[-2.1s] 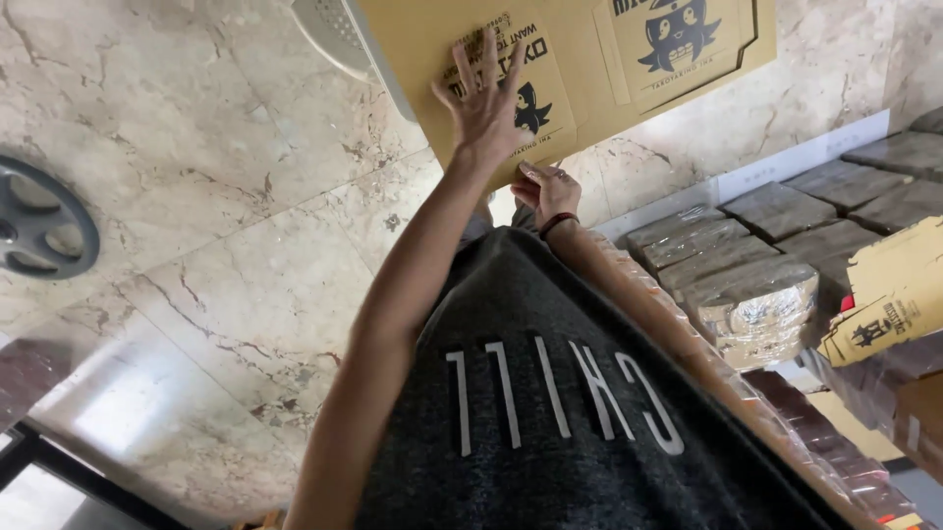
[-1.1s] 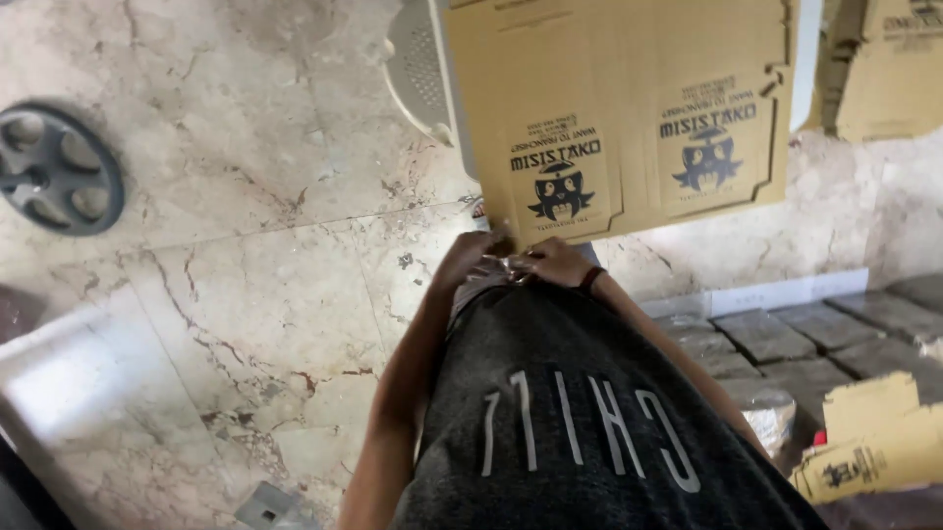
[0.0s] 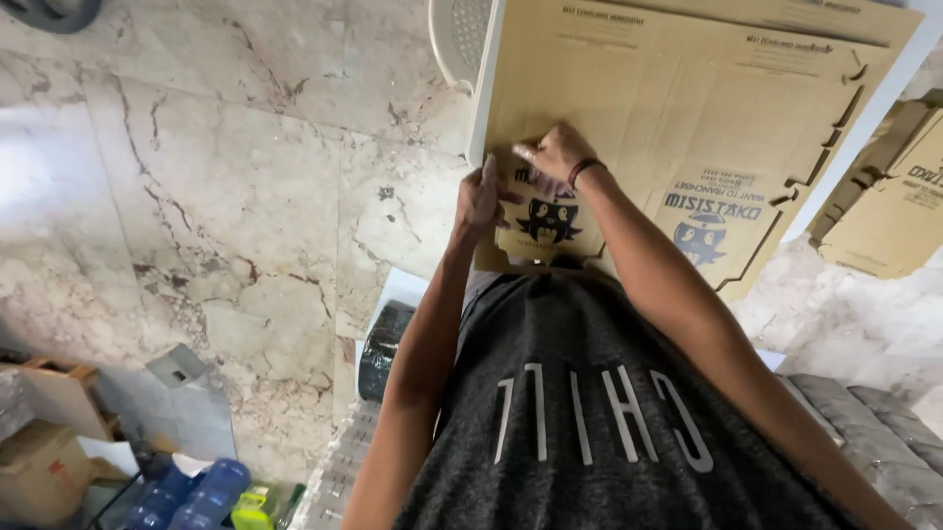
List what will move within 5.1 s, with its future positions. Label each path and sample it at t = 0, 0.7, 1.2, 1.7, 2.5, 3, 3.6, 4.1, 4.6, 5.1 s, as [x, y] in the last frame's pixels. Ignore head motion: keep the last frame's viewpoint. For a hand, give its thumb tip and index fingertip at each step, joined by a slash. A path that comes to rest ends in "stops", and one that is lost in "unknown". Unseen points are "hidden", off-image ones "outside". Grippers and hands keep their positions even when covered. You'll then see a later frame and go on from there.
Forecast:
large printed die-cut cardboard sheet: [666, 135] [642, 132] [637, 121] [634, 124] [652, 138] [632, 137] [635, 142] [652, 138] [651, 136] [654, 146]
left hand: [494, 155]/[505, 176] [497, 136]/[513, 160] [506, 136]/[514, 163] [478, 114]/[504, 145] [495, 124]/[507, 142] [493, 221]/[503, 220] [478, 208]/[463, 189] [644, 139]/[612, 58] [610, 136]/[607, 51] [622, 158]/[608, 73]
right hand: [522, 160]/[542, 180] [480, 139]/[524, 159] [491, 140]/[518, 167] [494, 148]/[517, 170] [514, 111]/[522, 121] [647, 191]/[654, 213] [633, 194]/[628, 197] [631, 192]/[613, 207] [630, 182]/[609, 208] [644, 172]/[618, 199]

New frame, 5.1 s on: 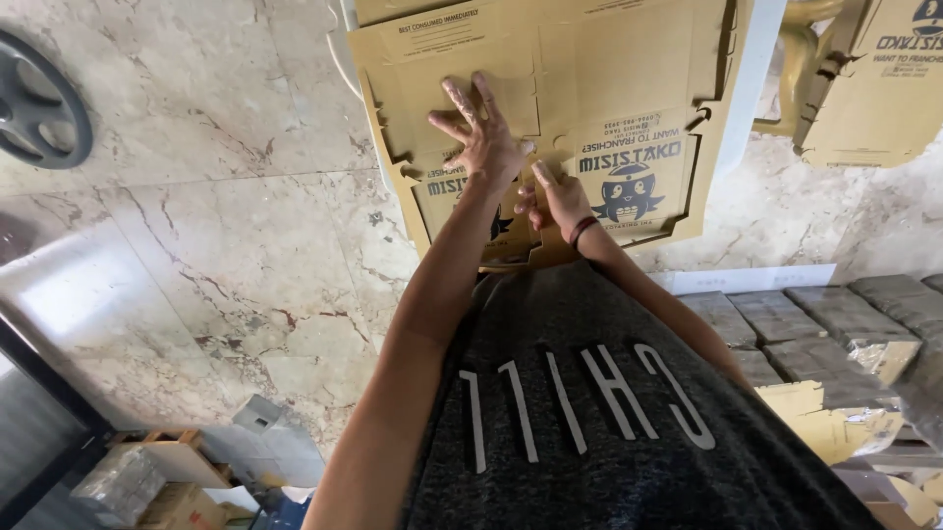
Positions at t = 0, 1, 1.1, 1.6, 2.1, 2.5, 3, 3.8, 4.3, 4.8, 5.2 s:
large printed die-cut cardboard sheet: [539, 130] [533, 121] [529, 119] [536, 117] [542, 123] [541, 117] [548, 111] [553, 114] [550, 119] [542, 119] [533, 127]
left hand: [522, 146]/[472, 76] [493, 150]/[473, 77] [495, 147]/[472, 79] [548, 159]/[528, 171] [547, 147]/[563, 169] [547, 141]/[573, 161] [549, 135]/[560, 145] [551, 127]/[563, 137] [581, 142]/[559, 162] [517, 102]/[546, 52] [518, 98]/[575, 79]
right hand: [531, 160]/[519, 192] [544, 163]/[530, 195] [538, 163]/[526, 191] [551, 187]/[565, 194] [557, 155]/[602, 178] [563, 133]/[589, 163] [549, 128]/[583, 145] [559, 145]/[564, 145] [568, 130]/[566, 159] [544, 147]/[525, 161] [531, 125]/[515, 157]

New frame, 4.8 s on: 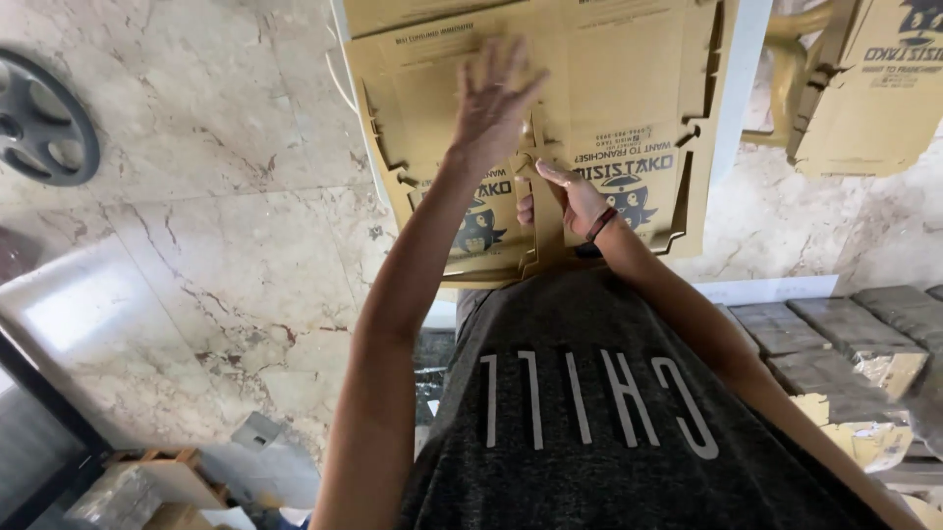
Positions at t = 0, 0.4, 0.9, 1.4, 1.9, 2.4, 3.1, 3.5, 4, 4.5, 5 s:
large printed die-cut cardboard sheet: [533, 132] [524, 140] [537, 141] [534, 158] [526, 207] [512, 184] [530, 166] [527, 134] [528, 127] [531, 115] [523, 125]
left hand: [510, 117]/[537, 70] [511, 113]/[566, 95] [497, 53]/[575, 21] [496, 75]/[495, 8] [448, 185]/[424, 131] [449, 245]/[433, 232] [414, 266]/[387, 259] [542, 206]/[508, 172] [675, 209]/[669, 134] [655, 230]/[669, 155] [637, 222]/[663, 160]
right hand: [536, 160]/[518, 174] [521, 138]/[506, 169] [578, 209]/[582, 207] [558, 256]/[546, 249] [590, 256]/[595, 249] [626, 122]/[635, 111] [665, 241]/[668, 234] [661, 237]/[663, 229] [671, 231]/[673, 241] [666, 234]/[667, 230] [656, 237]/[656, 232]

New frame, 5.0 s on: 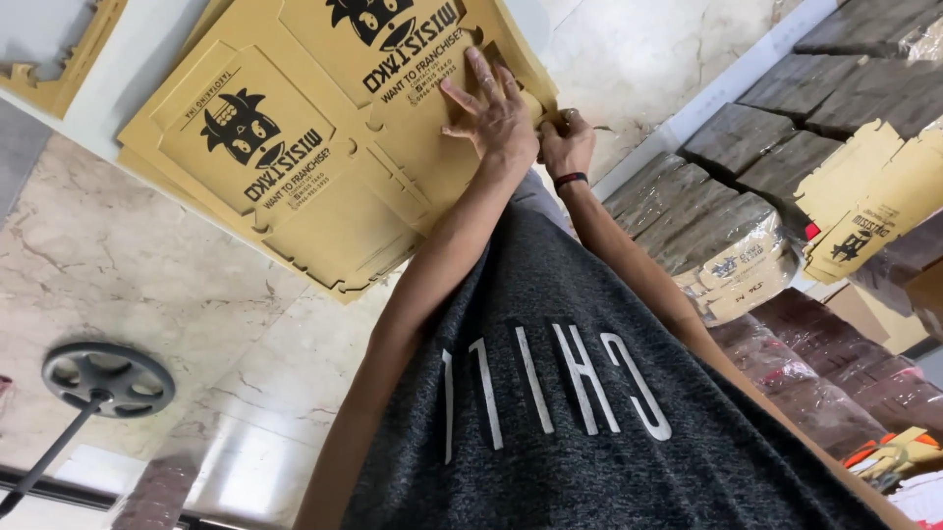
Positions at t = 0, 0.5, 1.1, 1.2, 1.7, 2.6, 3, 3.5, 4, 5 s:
large printed die-cut cardboard sheet: [354, 135] [368, 127] [382, 118] [381, 124] [375, 124] [375, 119] [383, 121] [369, 135] [378, 148] [364, 146]
left hand: [519, 134]/[492, 62] [550, 127]/[496, 60] [553, 119]/[495, 53] [550, 122]/[496, 54] [539, 125]/[497, 53] [509, 138]/[500, 56] [486, 135]/[505, 66] [448, 171]/[507, 155] [450, 166]/[506, 142] [429, 173]/[486, 133]
right hand: [550, 130]/[547, 126] [559, 123]/[559, 131] [562, 102]/[560, 133] [555, 112]/[563, 138] [545, 113]/[562, 143] [548, 129]/[580, 136] [576, 107]/[557, 149] [489, 170]/[494, 198] [483, 194]/[480, 203] [456, 197]/[456, 215]

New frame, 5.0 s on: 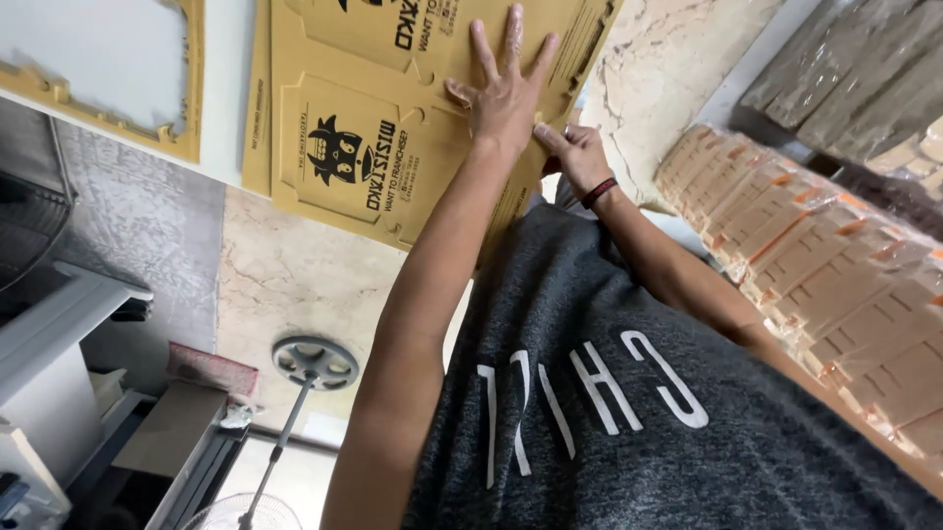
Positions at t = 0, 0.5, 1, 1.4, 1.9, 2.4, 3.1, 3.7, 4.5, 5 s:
large printed die-cut cardboard sheet: [427, 100] [430, 92] [431, 90] [431, 78] [429, 75] [426, 71] [415, 94] [438, 109] [423, 97] [411, 80]
left hand: [502, 107]/[556, 35] [501, 85]/[550, 11] [498, 78]/[542, 5] [504, 75]/[517, 41] [637, 1]/[620, 10] [630, 22]/[621, 31] [618, 56]/[584, 93] [612, 78]/[590, 110] [664, 52]/[616, 2] outside
right hand: [538, 125]/[542, 146] [533, 114]/[552, 140] [531, 125]/[558, 160] [608, 18]/[602, 47] outside outside outside outside outside outside

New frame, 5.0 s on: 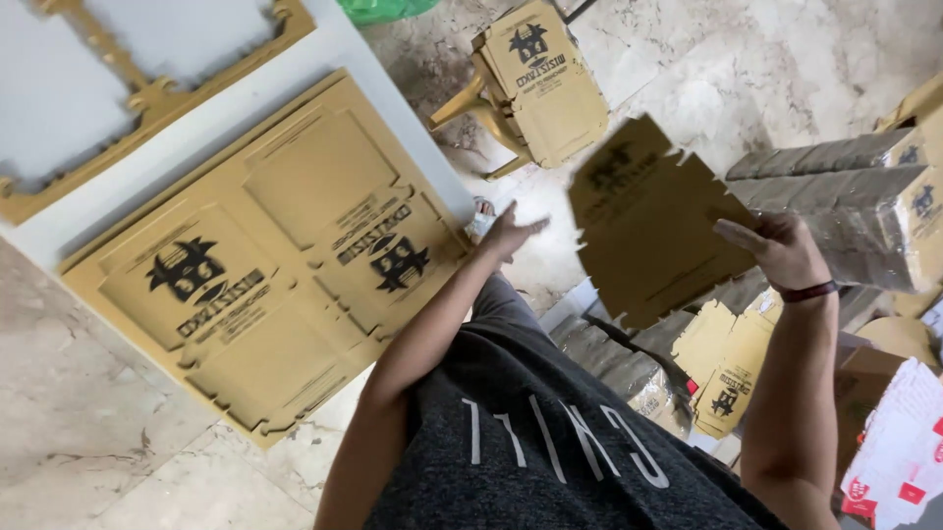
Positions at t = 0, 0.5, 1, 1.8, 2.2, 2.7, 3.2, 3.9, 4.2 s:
large printed die-cut cardboard sheet: [277, 262] [277, 262] [277, 262] [277, 262] [277, 262] [277, 262] [308, 249] [312, 260] [315, 266]
printed cardboard box blank: [659, 221] [570, 100] [539, 83] [529, 87] [558, 104] [558, 104] [558, 104] hidden hidden
left hand: [548, 220]/[515, 201] [522, 68]/[492, 55] [529, 77]/[486, 104] [513, 54]/[481, 60] [550, 94]/[514, 91] [424, 336]/[426, 317] [289, 371]/[286, 355] [362, 331]/[295, 288] [343, 331]/[308, 282]
right hand: [722, 233]/[720, 225] [632, 132]/[637, 140] [590, 101]/[609, 87] [550, 78]/[544, 66] [592, 84]/[589, 100] [463, 333]/[461, 340] [358, 347]/[368, 355] [371, 352]/[372, 349] [359, 350]/[363, 348]

